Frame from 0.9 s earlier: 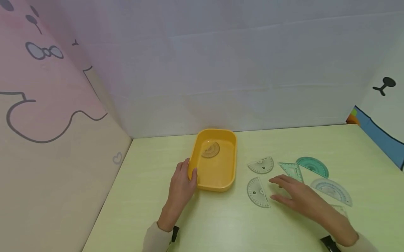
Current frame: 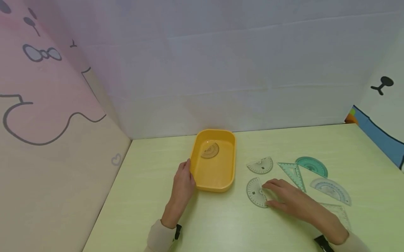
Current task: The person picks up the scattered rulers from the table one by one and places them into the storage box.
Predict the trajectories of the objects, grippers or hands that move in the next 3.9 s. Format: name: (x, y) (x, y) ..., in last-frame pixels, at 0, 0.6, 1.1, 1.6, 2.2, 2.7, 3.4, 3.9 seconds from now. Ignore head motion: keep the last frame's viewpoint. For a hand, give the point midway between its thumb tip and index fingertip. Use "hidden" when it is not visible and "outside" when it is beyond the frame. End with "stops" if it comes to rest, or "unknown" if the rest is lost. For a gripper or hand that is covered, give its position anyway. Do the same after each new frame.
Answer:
yellow plastic storage box: (213, 160) (214, 160) (213, 162) (212, 164) (211, 167) (210, 169) (210, 171) (210, 173)
left hand: (189, 165) (190, 167) (189, 170) (189, 172) (187, 177) (186, 180) (186, 183) (185, 184)
right hand: (263, 196) (261, 197) (261, 197) (261, 197) (262, 197) (260, 191) (256, 191) (254, 191)

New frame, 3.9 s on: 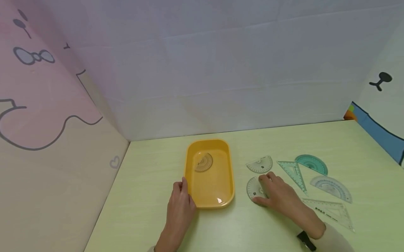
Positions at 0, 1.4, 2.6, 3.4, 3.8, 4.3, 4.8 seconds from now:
larger clear protractor: (255, 191) (255, 190) (256, 189) (255, 185) (255, 178) (252, 169) (245, 166)
right hand: (254, 191) (255, 192) (258, 187) (257, 181) (258, 175) (257, 166) (249, 164)

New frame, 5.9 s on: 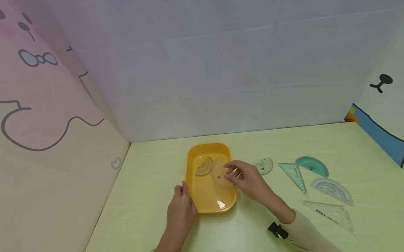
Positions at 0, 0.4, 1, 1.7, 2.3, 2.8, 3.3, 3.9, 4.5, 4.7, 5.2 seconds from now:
larger clear protractor: (220, 175) (215, 178) (208, 183) (204, 190) (203, 194) (203, 196) (203, 197) (203, 199) stops
right hand: (224, 173) (217, 174) (210, 179) (205, 187) (203, 191) (206, 191) (208, 195) (209, 197) (203, 196) (204, 196) (210, 193)

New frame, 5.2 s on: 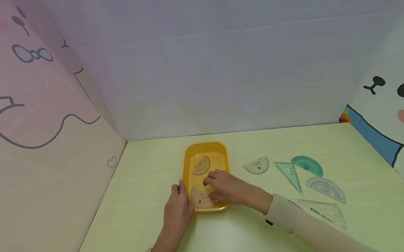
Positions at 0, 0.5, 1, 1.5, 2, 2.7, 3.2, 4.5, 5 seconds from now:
right hand: (206, 191) (215, 183) (224, 173) (237, 165) (247, 166) (254, 166) (255, 167) (258, 169) (258, 169)

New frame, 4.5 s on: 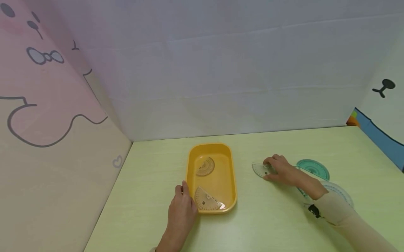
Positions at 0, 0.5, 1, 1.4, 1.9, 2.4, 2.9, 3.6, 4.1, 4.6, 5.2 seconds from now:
smaller clear protractor: (262, 170) (262, 171) (262, 171) (262, 171) (261, 172) (261, 173) (262, 174) (261, 173) (260, 173) (259, 168) (249, 168)
right hand: (262, 172) (262, 171) (262, 171) (262, 171) (261, 171) (261, 171) (262, 170) (261, 169) (260, 168) (259, 164) (250, 163)

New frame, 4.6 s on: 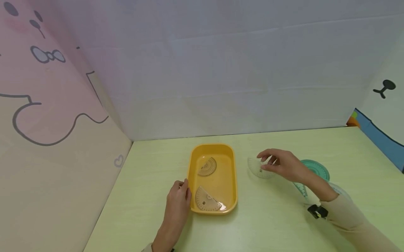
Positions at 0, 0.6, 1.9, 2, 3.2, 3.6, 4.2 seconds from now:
smaller clear protractor: (259, 168) (250, 168) (221, 175) (219, 176) (208, 189) stops
right hand: (259, 164) (250, 163) (219, 170) (217, 171) (206, 183) (207, 185) (208, 186)

